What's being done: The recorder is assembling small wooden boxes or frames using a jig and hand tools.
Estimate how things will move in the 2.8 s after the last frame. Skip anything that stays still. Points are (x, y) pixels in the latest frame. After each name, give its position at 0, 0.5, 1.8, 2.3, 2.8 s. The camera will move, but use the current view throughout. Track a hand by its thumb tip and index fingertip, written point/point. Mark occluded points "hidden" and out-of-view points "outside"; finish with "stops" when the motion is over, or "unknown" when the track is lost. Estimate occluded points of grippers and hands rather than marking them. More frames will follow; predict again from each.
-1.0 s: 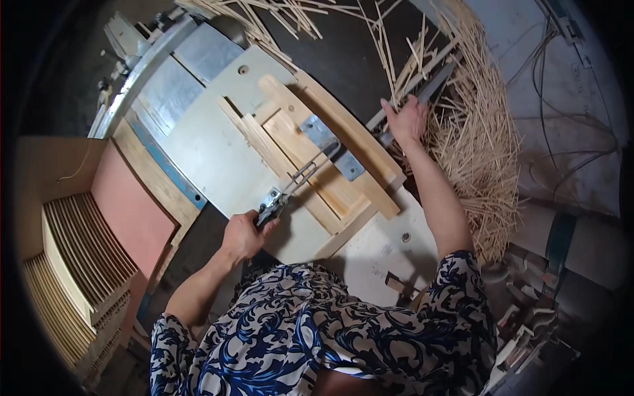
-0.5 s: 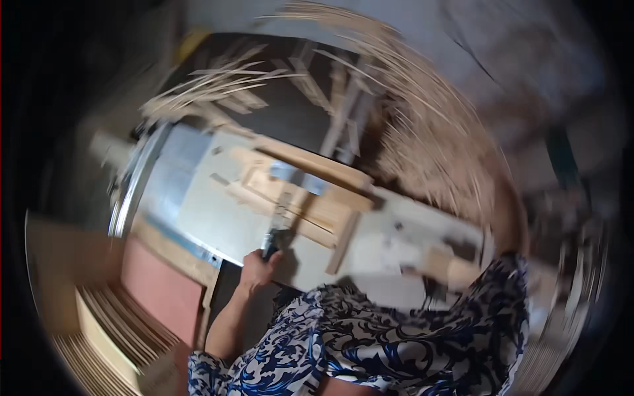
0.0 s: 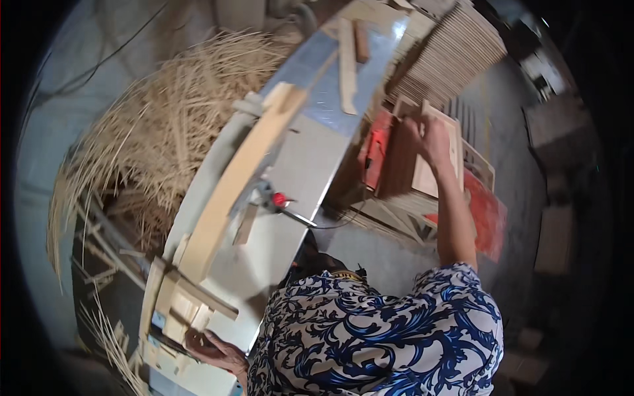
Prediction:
light wooden framed panel: (439, 153) (442, 164) (173, 207) (109, 292) (145, 195)
left hand: (207, 330)/(197, 332) (260, 325)/(263, 321) (260, 335)/(263, 336) (106, 298)/(108, 277) (119, 204)/(111, 202)
right hand: (414, 123)/(425, 120) (430, 192)/(430, 186) (324, 193)/(294, 189) (196, 316)/(177, 328) (301, 177)/(306, 162)

